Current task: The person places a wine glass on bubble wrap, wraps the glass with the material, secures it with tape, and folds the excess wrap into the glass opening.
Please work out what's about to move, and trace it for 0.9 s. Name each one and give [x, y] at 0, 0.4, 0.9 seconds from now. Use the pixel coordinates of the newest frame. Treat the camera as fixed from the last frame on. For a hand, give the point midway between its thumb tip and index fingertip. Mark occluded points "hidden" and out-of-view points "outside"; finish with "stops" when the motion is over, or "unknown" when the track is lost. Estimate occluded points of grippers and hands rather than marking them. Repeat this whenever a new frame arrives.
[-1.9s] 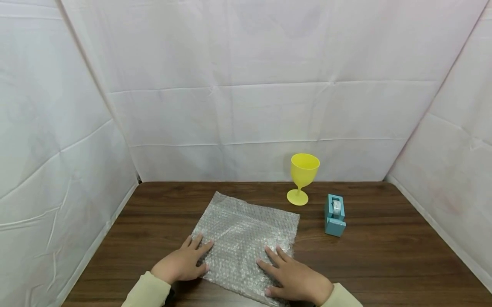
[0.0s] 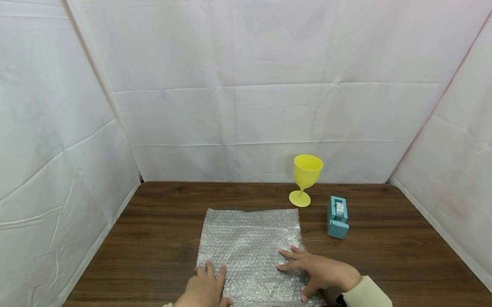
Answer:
left hand: [231, 278] [232, 277] [253, 233]
right hand: [289, 278] [289, 278] [295, 227]

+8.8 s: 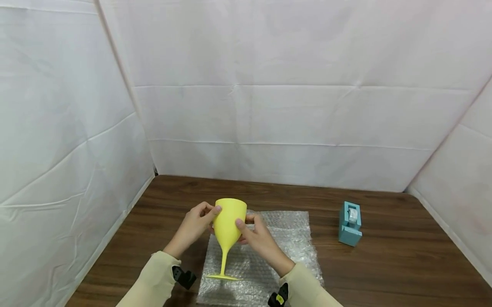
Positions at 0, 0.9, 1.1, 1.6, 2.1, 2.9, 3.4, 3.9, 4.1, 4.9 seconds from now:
yellow plastic wine glass: [228, 234] [220, 240] [220, 240] [221, 243] [222, 243] [223, 243] [225, 243] [227, 243] [228, 243] [231, 244]
left hand: [223, 208] [217, 215] [217, 216] [218, 220] [218, 221] [219, 221] [221, 219] [224, 219] [226, 219] [228, 217]
right hand: [241, 217] [235, 223] [234, 224] [235, 227] [235, 228] [237, 228] [238, 229] [242, 227] [243, 227] [246, 230]

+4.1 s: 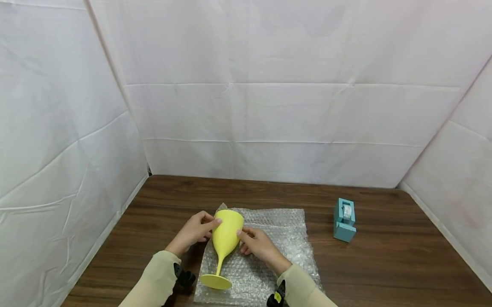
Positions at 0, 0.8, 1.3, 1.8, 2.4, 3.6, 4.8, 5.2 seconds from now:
yellow plastic wine glass: [224, 242] [228, 243] [231, 244] [234, 244] [238, 244] [240, 244] [243, 245] [246, 245]
left hand: [222, 218] [224, 216] [224, 215] [224, 217] [229, 219] [232, 219] [236, 218] [238, 218]
right hand: [240, 226] [243, 228] [244, 229] [248, 228] [253, 229] [255, 232] [257, 235] [259, 235]

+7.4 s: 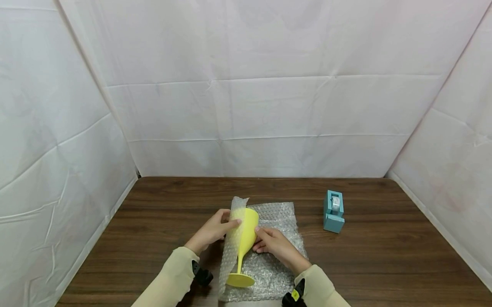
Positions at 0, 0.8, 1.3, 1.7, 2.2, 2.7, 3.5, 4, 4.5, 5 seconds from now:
clear bubble wrap sheet: [253, 257] [254, 257] [253, 257] [254, 256] [254, 256] [256, 255] [258, 254] [260, 253] stops
yellow plastic wine glass: [244, 241] [247, 242] [247, 241] [247, 241] [248, 241] [249, 241] [252, 241] [254, 241] stops
left hand: [239, 213] [241, 212] [243, 211] [243, 211] [245, 211] [248, 211] [247, 205] [248, 210] stops
right hand: [255, 230] [258, 228] [259, 228] [260, 226] [261, 226] [262, 229] [263, 227] [266, 225] stops

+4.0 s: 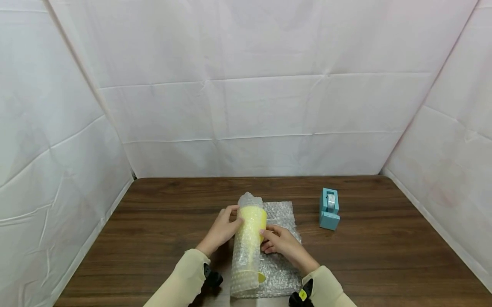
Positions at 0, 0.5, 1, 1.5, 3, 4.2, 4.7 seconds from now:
clear bubble wrap sheet: [257, 252] [257, 251] [259, 251] [261, 251] [265, 250] [268, 250] [270, 250]
yellow plastic wine glass: [251, 240] [251, 239] [253, 239] [254, 239] [258, 238] [261, 238] [264, 238]
left hand: [244, 210] [245, 211] [246, 211] [250, 211] [255, 211] stops
right hand: [262, 224] [264, 224] [266, 225] [268, 226] [274, 225] [278, 223] [280, 221]

